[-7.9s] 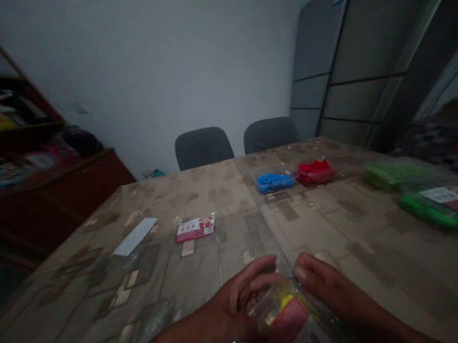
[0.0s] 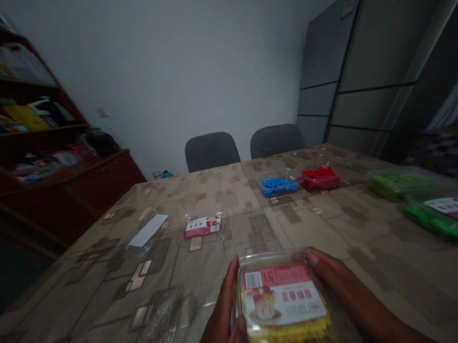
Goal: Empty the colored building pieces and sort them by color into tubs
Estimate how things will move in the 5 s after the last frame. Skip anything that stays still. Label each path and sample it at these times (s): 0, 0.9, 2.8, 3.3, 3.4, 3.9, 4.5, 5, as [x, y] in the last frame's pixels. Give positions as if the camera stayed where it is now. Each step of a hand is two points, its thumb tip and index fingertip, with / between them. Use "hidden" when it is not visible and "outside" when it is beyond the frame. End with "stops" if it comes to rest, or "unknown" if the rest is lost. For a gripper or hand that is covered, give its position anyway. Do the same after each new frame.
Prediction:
clear plastic tub of yellow pieces: [283, 305] [283, 301] [269, 297] [272, 297] [274, 299] [275, 295] [278, 293] [280, 295]
left hand: [241, 306]/[234, 261] [226, 302]/[220, 261] outside/[229, 254] [251, 341]/[232, 258] outside/[231, 256] [228, 284]/[232, 248] [229, 248]/[231, 250] [245, 282]/[237, 251]
right hand: [310, 253]/[294, 264] [313, 246]/[294, 263] [291, 287]/[285, 297] [287, 299]/[270, 282] [293, 302]/[272, 289] [280, 258]/[279, 263] [286, 240]/[283, 239] [288, 242]/[289, 249]

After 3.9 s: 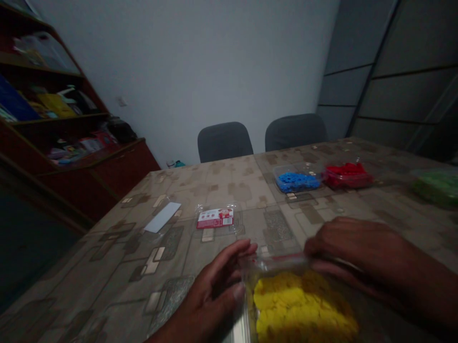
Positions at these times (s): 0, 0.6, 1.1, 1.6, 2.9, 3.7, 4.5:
clear plastic tub of yellow pieces: [302, 307] [302, 301] [304, 304] [304, 309] [308, 318] [306, 319] [307, 323]
left hand: [246, 285]/[248, 244] [245, 245]/[248, 247] [264, 285]/[253, 248] [260, 264]/[258, 260] [257, 263]/[253, 248] [259, 263]/[263, 250] [262, 268]/[261, 266]
right hand: [310, 265]/[306, 269] [312, 242]/[306, 241] [313, 245]/[312, 252] [325, 245]/[318, 244] [343, 265]/[341, 279] [339, 271]/[344, 287] [343, 287]/[356, 304]

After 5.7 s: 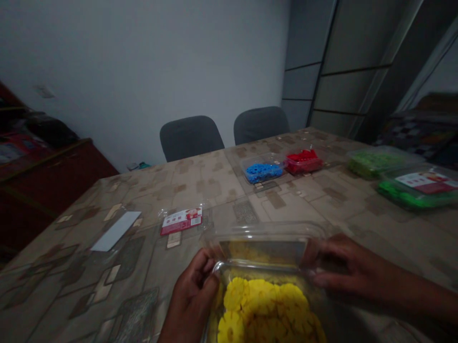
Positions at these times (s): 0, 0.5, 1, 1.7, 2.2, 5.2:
left hand: [229, 264]/[230, 251] [227, 264]/[230, 261] [229, 266]/[225, 268] [229, 262]/[224, 267] [229, 264]/[223, 271] [217, 304]/[221, 297]
right hand: [311, 274]/[306, 274] [304, 270]/[310, 286] [323, 286]/[309, 285] [317, 288]/[300, 284] [312, 280]/[299, 276] [296, 256]/[308, 282]

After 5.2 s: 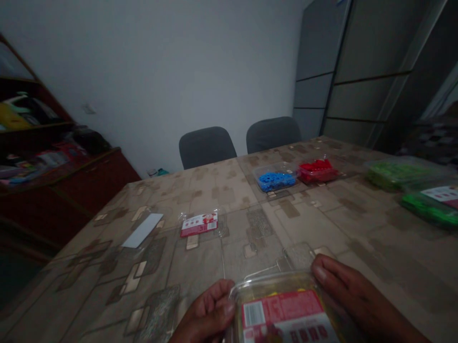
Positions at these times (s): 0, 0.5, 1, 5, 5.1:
clear plastic tub of yellow pieces: [286, 314] [287, 312] [288, 313] [289, 329] [292, 331]
right hand: [312, 264]/[325, 293] [314, 263]/[324, 294] [310, 268]/[314, 287] [304, 262]/[313, 292] [306, 260]/[312, 291]

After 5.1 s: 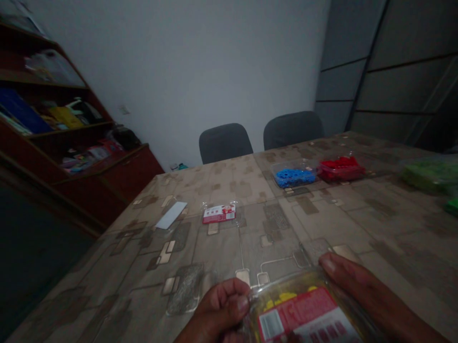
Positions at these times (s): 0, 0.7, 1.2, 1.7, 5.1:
clear plastic tub of yellow pieces: [306, 314] [302, 311] [296, 311] [295, 312] [307, 329]
right hand: [322, 253]/[328, 283] [320, 257]/[326, 286] [318, 264]/[326, 288] [315, 261]/[322, 287] [307, 264]/[324, 284]

